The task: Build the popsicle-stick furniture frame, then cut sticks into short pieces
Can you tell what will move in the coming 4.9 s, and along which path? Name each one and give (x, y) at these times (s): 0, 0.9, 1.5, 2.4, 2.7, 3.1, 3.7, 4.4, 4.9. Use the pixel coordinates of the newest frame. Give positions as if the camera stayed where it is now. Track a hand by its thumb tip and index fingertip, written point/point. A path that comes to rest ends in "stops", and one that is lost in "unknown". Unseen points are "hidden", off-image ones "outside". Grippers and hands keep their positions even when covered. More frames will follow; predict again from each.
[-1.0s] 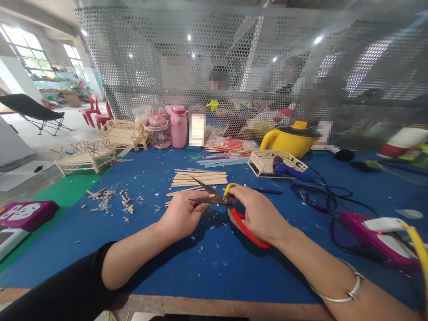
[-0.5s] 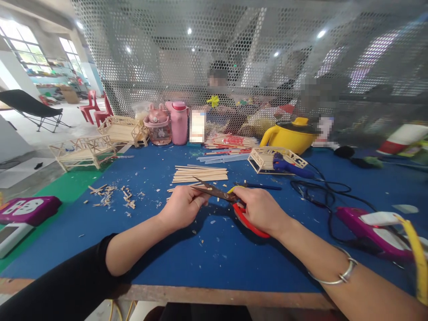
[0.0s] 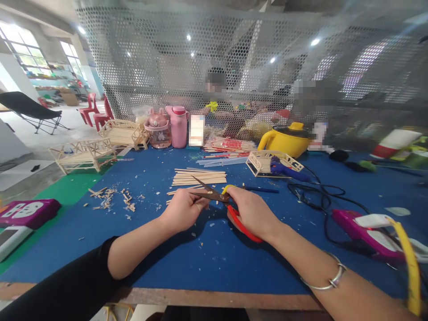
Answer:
red and yellow handled scissors: (229, 203) (226, 176) (233, 177) (242, 177) (234, 187) (232, 184) (222, 191) (276, 226) (250, 237)
blue handled cutting pliers: (259, 189) (259, 189) (259, 189) (259, 189) (259, 189) (259, 189) (259, 189) (259, 189) (246, 191)
bunch of short wooden stick pieces: (207, 198) (210, 188) (219, 206) (218, 197) (215, 199) (206, 187) (208, 192) (202, 185) (204, 189)
left hand: (209, 199)/(214, 206) (213, 192)/(216, 196) (217, 200)/(228, 212) (225, 199)/(221, 206) (224, 200)/(220, 207) (215, 188)/(211, 196) (210, 192)/(214, 191) (209, 187)/(207, 193) (212, 190)/(210, 195)
right hand: (231, 207)/(227, 202) (214, 189)/(217, 193) (216, 197)/(218, 202) (221, 196)/(218, 186) (215, 196)/(216, 190) (220, 196)/(227, 188) (217, 209)/(225, 193) (272, 237)/(288, 238) (258, 203)/(262, 206)

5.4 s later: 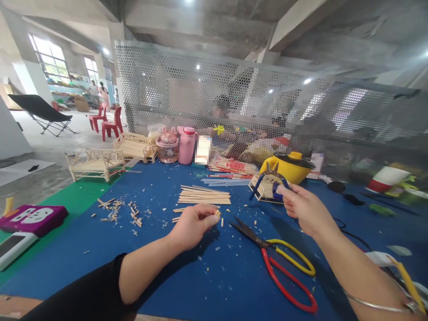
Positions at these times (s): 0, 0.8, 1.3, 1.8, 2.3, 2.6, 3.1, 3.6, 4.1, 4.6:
blue handled cutting pliers: (266, 181) (255, 204) (260, 201) (231, 213) (233, 218) (239, 225) (236, 226) (237, 220) (245, 201) (253, 201)
bunch of short wooden stick pieces: (217, 213) (238, 238) (214, 207) (216, 212) (218, 214) (219, 216) (218, 214) (218, 212) hidden hidden
left hand: (224, 216)/(222, 219) (247, 242)/(243, 250) (221, 207)/(218, 216) (224, 214)/(219, 219) (223, 216)/(219, 227) (225, 218)/(222, 227) (222, 217)/(217, 231) (222, 215)/(221, 225) (205, 209)/(204, 213) (209, 215)/(209, 219)
right hand: (275, 186)/(282, 193) (243, 237)/(218, 217) (262, 232)/(243, 199) (252, 228)/(239, 203) (254, 232)/(239, 209) (250, 236)/(236, 226) (248, 237)/(243, 242) (258, 234)/(236, 205) (245, 212)/(244, 210) (248, 211)/(244, 208)

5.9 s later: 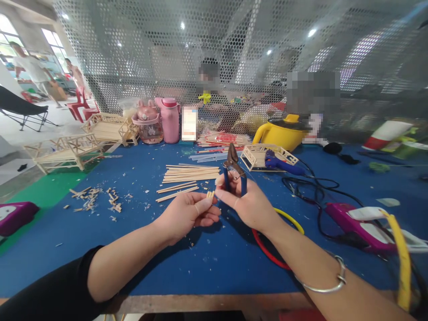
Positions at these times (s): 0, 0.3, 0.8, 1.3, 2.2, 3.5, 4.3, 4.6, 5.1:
blue handled cutting pliers: (234, 170) (270, 207) (267, 212) (243, 195) (232, 194) (228, 188) stops
bunch of short wooden stick pieces: (210, 194) (198, 185) (196, 182) (196, 184) (196, 188) (196, 186) stops
left hand: (214, 198)/(217, 204) (203, 185)/(206, 191) (200, 183)/(204, 190) (202, 184)/(205, 193) (203, 188)/(203, 202) (199, 187)/(204, 194) stops
right hand: (219, 187)/(222, 183) (265, 218)/(266, 208) (269, 224)/(275, 220) (238, 202)/(238, 197) (229, 205)/(228, 197) (240, 202)/(228, 174) (242, 201)/(230, 176) stops

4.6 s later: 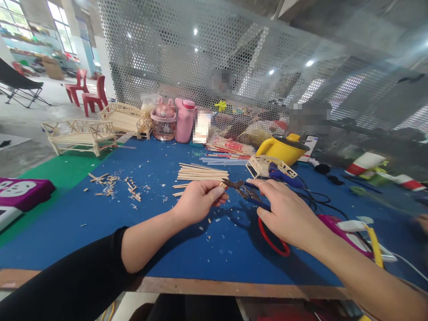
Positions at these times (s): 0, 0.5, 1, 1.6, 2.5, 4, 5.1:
blue handled cutting pliers: (247, 191) (247, 191) (247, 191) (247, 191) (247, 193) (239, 187) (247, 195)
bunch of short wooden stick pieces: (223, 185) (223, 185) (223, 186) (223, 186) (223, 187) (228, 189) (205, 175)
left hand: (227, 187)/(230, 193) (228, 188)/(230, 194) (227, 187)/(230, 193) (228, 187)/(229, 194) (226, 188)/(230, 195) (230, 187)/(230, 204) (211, 175)/(209, 183)
right hand: (260, 204)/(249, 181) (260, 204)/(249, 182) (261, 204)/(248, 181) (262, 205)/(248, 182) (260, 205)/(246, 189) (253, 195)/(249, 186) (262, 205)/(251, 188)

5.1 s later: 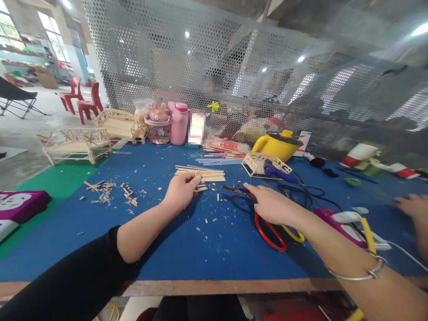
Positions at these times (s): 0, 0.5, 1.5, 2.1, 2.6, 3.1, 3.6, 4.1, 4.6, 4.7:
blue handled cutting pliers: (243, 193) (216, 180) (244, 161) (237, 172) (236, 174) (244, 168) (242, 168) (246, 165) (239, 170) (239, 172)
bunch of short wooden stick pieces: (199, 176) (202, 182) (210, 183) (211, 187) (212, 191) (212, 189) (212, 189) (219, 196) (216, 199) (215, 200)
left hand: (204, 175)/(203, 183) (208, 180)/(207, 186) (213, 187)/(217, 189) (215, 191)/(217, 195) (223, 193)/(218, 201) (220, 195)/(219, 197) (223, 192)/(219, 196) (222, 195)/(223, 200) (226, 202)/(224, 209) (228, 203)/(222, 210)
right hand: (257, 202)/(246, 186) (221, 194)/(219, 188) (218, 182)/(221, 179) (218, 187)/(217, 181) (214, 189)/(214, 183) (216, 188)/(218, 180) (217, 185)/(218, 181) (217, 189)/(221, 183) (215, 195)/(218, 188) (213, 195)/(216, 188)

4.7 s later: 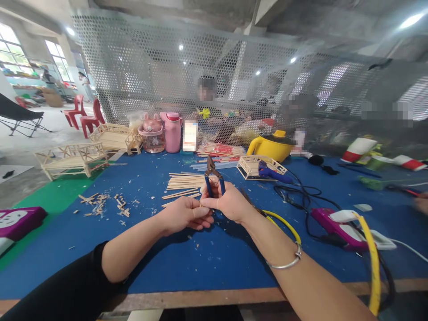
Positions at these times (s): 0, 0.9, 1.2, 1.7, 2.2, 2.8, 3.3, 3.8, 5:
red and yellow handled scissors: (267, 218) (267, 218) (267, 218) (267, 218) (260, 208) (277, 197) stops
blue handled cutting pliers: (214, 177) (239, 179) (268, 200) (257, 193) (267, 186) stops
bunch of short wooden stick pieces: (203, 206) (192, 186) (182, 178) (183, 181) (184, 182) (185, 185) (182, 184) (183, 185) (143, 147)
left hand: (215, 208)/(212, 215) (201, 185)/(199, 196) (190, 179)/(190, 188) (188, 181)/(187, 191) (189, 184)/(185, 195) (188, 187)/(183, 199) (187, 185)/(182, 197) (187, 186)/(183, 197) (151, 148)/(151, 160)
right hand: (200, 201)/(204, 194) (230, 182)/(232, 188) (274, 191)/(282, 200) (264, 187)/(258, 182) (263, 211)/(261, 201) (240, 190)/(237, 186) (218, 194)/(207, 185) (222, 195)/(227, 184) (167, 235)/(184, 200)

